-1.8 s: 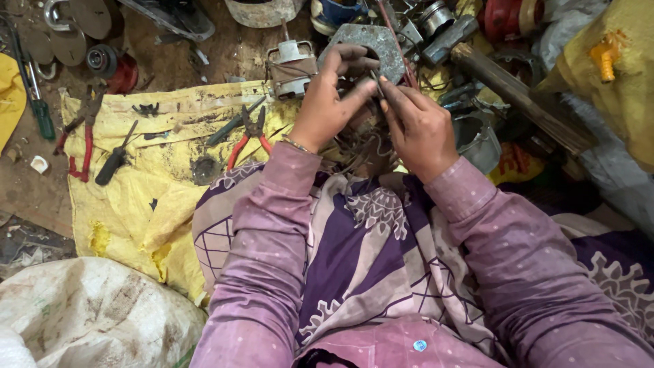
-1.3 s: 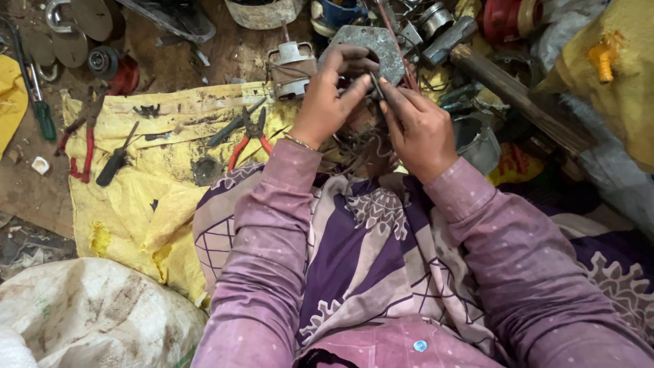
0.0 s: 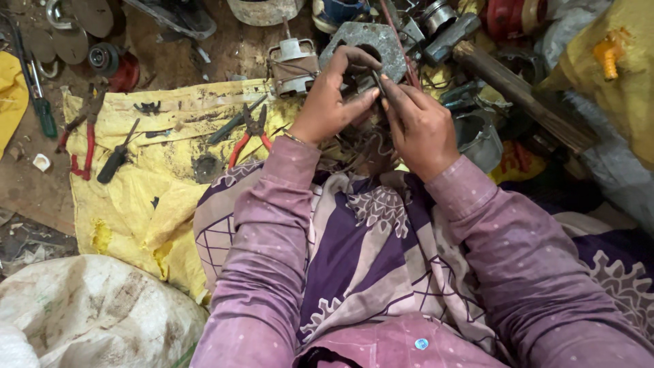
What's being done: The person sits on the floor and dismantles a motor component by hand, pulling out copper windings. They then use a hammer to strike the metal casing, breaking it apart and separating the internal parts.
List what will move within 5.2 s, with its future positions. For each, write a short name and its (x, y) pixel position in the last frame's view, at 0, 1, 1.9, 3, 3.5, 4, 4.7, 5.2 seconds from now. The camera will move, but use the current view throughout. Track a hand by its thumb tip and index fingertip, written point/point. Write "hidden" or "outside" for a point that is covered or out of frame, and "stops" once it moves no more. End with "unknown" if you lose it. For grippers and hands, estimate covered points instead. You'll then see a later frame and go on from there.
left hand: (371, 89)/(368, 64) (374, 97)/(369, 68) (373, 95)/(370, 68) (373, 93)/(371, 58) (366, 90)/(373, 58) (366, 110)/(359, 90) (356, 119)/(342, 105) (351, 129)/(340, 111)
right hand: (386, 103)/(383, 78) (387, 106)/(383, 79) (387, 106)/(383, 78) (387, 107)/(383, 78) (387, 107)/(383, 79) (386, 106)/(382, 78) (378, 114)/(372, 89) (372, 121)/(367, 93)

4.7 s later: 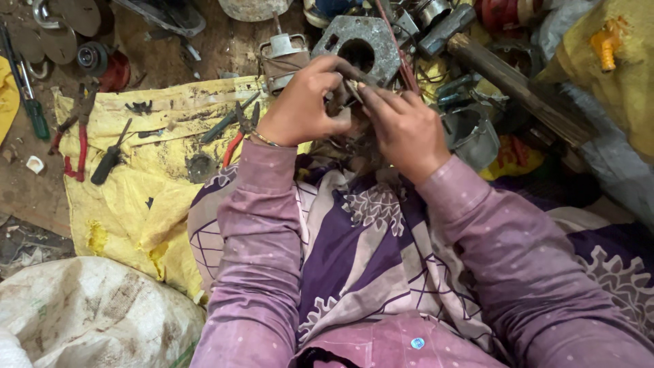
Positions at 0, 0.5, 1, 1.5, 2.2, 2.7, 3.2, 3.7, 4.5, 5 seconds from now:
electric motor with metal frame: (353, 107) (350, 104) (352, 104) (356, 104) (397, 73) (406, 62) (417, 65) (394, 68) (383, 57) (378, 54)
left hand: (350, 116)/(335, 101) (345, 125)/(334, 108) (361, 118)/(336, 83) (351, 120)/(339, 111) (383, 85)/(371, 56) (417, 81)/(401, 54) (421, 82)/(413, 48) (389, 69)/(386, 36) (355, 54)/(362, 33) (362, 81)/(350, 81)
right hand: (372, 109)/(366, 84) (366, 117)/(361, 89) (371, 107)/(369, 78) (377, 115)/(360, 80) (433, 61)/(433, 37) (438, 45)/(440, 34) (446, 49)/(440, 41) (467, 39)/(469, 36) (420, 75)/(428, 64) (410, 75)/(419, 63)

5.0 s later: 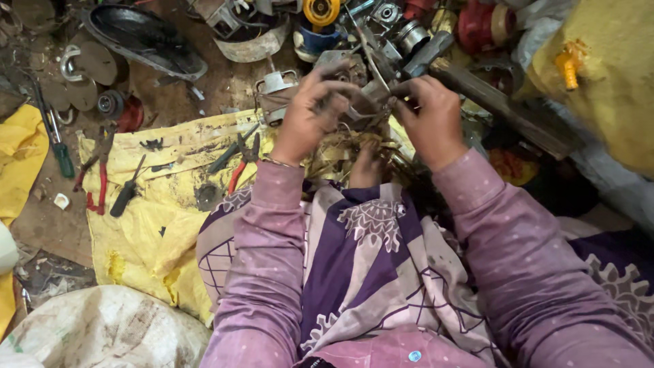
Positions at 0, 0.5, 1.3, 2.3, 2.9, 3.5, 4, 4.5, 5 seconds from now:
electric motor with metal frame: (356, 87) (348, 88) (342, 96) (341, 91) (341, 91) (352, 85) (361, 81) (357, 66) (350, 68)
wooden-handled hammer: (486, 97) (486, 97) (486, 97) (486, 97) (486, 97) (482, 83) (523, 79) (520, 124) outside
grey cylindrical metal casing: (433, 158) (433, 158) (433, 158) (378, 128) (255, 136) stops
left hand: (341, 113)/(332, 113) (324, 107)/(309, 76) (320, 127)/(321, 95) (365, 135)/(367, 122) (363, 118)/(363, 119) (329, 113)/(323, 102) (344, 109)/(327, 68) (357, 104)/(324, 65) (340, 105)/(317, 70)
right hand: (390, 103)/(397, 92) (393, 99)/(398, 94) (432, 107)/(445, 91) (386, 168)/(403, 150) (348, 113)/(353, 81) (502, 111)/(519, 101) (479, 142)/(483, 142) (485, 165)/(474, 153) outside/(615, 173)

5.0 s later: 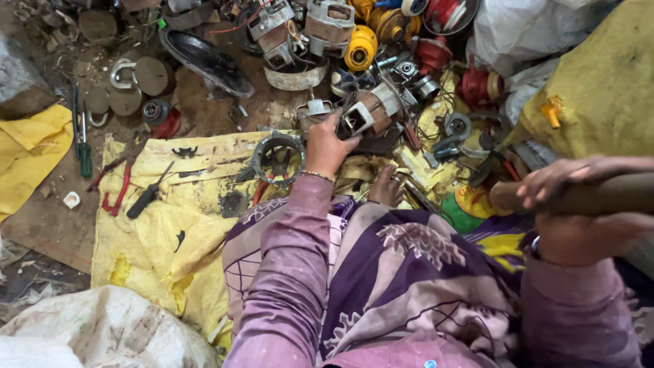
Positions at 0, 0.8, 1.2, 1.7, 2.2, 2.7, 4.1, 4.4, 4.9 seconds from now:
electric motor with metal frame: (370, 110) (379, 111) (375, 115) (385, 110) (380, 98) (349, 89) stops
wooden-handled hammer: (613, 194) (593, 151) (414, 141) (632, 158) (463, 161) hidden (424, 174) (431, 169) (432, 168)
large black bucket: hidden hidden hidden hidden hidden outside (9, 174) (48, 117) (78, 161)
left hand: (358, 139)/(343, 109) (368, 140)/(349, 111) (368, 139)/(354, 117) (370, 142)/(355, 110) (365, 133)/(346, 110) outside (113, 225)/(74, 230) outside (90, 237)/(97, 245)
right hand: (627, 221)/(573, 182) (558, 183)/(517, 162) (413, 151)/(420, 172) (629, 179)/(562, 149) (465, 176)/(459, 196) (429, 191)/(448, 144) (420, 196)/(436, 164) (428, 192)/(444, 160) (430, 191)/(450, 164)

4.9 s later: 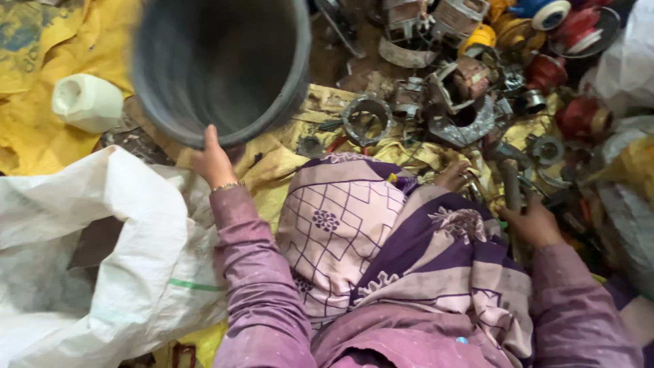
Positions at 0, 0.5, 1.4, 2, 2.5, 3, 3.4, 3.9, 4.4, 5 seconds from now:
wooden-handled hammer: (512, 189) (515, 202) (461, 191) stops
grey cylindrical metal casing: (366, 120) (370, 118) (313, 86) (263, 58) stops
large black bucket: (220, 63) (263, 71) stops
grey metal ring: hidden hidden hidden (585, 157) (327, 29) (278, 29) (278, 29) (278, 29) hidden hidden
red-handled blade tool: (510, 133) (510, 133) (510, 133) (510, 133) (510, 133) (510, 133) (510, 133) (495, 146) (513, 115) (513, 113)
small round metal disc: (547, 150) (547, 150) (547, 150) (564, 143) (584, 134) (568, 140) stops
bunch of small metal scraps: hidden hidden (536, 172) (536, 172) (536, 172) (536, 172) (491, 167) (445, 163) (450, 161) (449, 158)
left hand: (209, 126)/(207, 137) (384, 139)/(380, 140) (471, 149)/(474, 144) (485, 164)/(486, 164) (343, 60)/(350, 45) (485, 160)/(492, 157) (462, 153)/(465, 158) (449, 137)/(459, 148) (451, 145)/(462, 140) (447, 161)/(458, 133)
right hand: (499, 211)/(528, 195) (504, 211)/(508, 215) (546, 178)/(561, 172) (581, 186)/(588, 182) (573, 154)/(583, 146) (528, 173)/(544, 163) (500, 181)/(504, 169) (494, 146)/(509, 146) (509, 148)/(521, 136) (507, 136)/(512, 133)

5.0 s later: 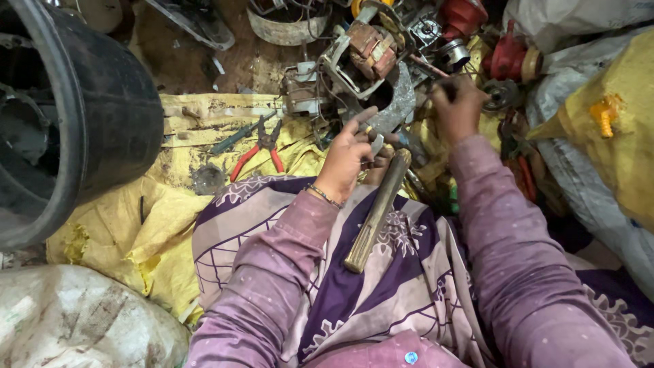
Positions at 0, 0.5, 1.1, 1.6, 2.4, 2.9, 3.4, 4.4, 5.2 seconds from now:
red-handled blade tool: (434, 71) (462, 85) stops
bunch of small metal scraps: (374, 143) (359, 135) (372, 138) (379, 157) (383, 159) (373, 148) (378, 149) (375, 146) (373, 144)
left hand: (370, 154)/(376, 111) (358, 146)/(332, 85) (369, 141)/(375, 100) (387, 138)/(396, 133) (381, 132)/(393, 146) (360, 117)/(384, 126) (379, 128)/(390, 130) (373, 123)/(390, 127) (371, 121)/(389, 127)
right hand: (438, 88)/(444, 82) (411, 122)/(416, 100) (500, 83)/(509, 84) (477, 156)/(499, 147) (463, 106)/(478, 87) (435, 132)/(440, 122) (464, 161)/(488, 148) (502, 153)/(515, 142) (491, 140)/(508, 124)

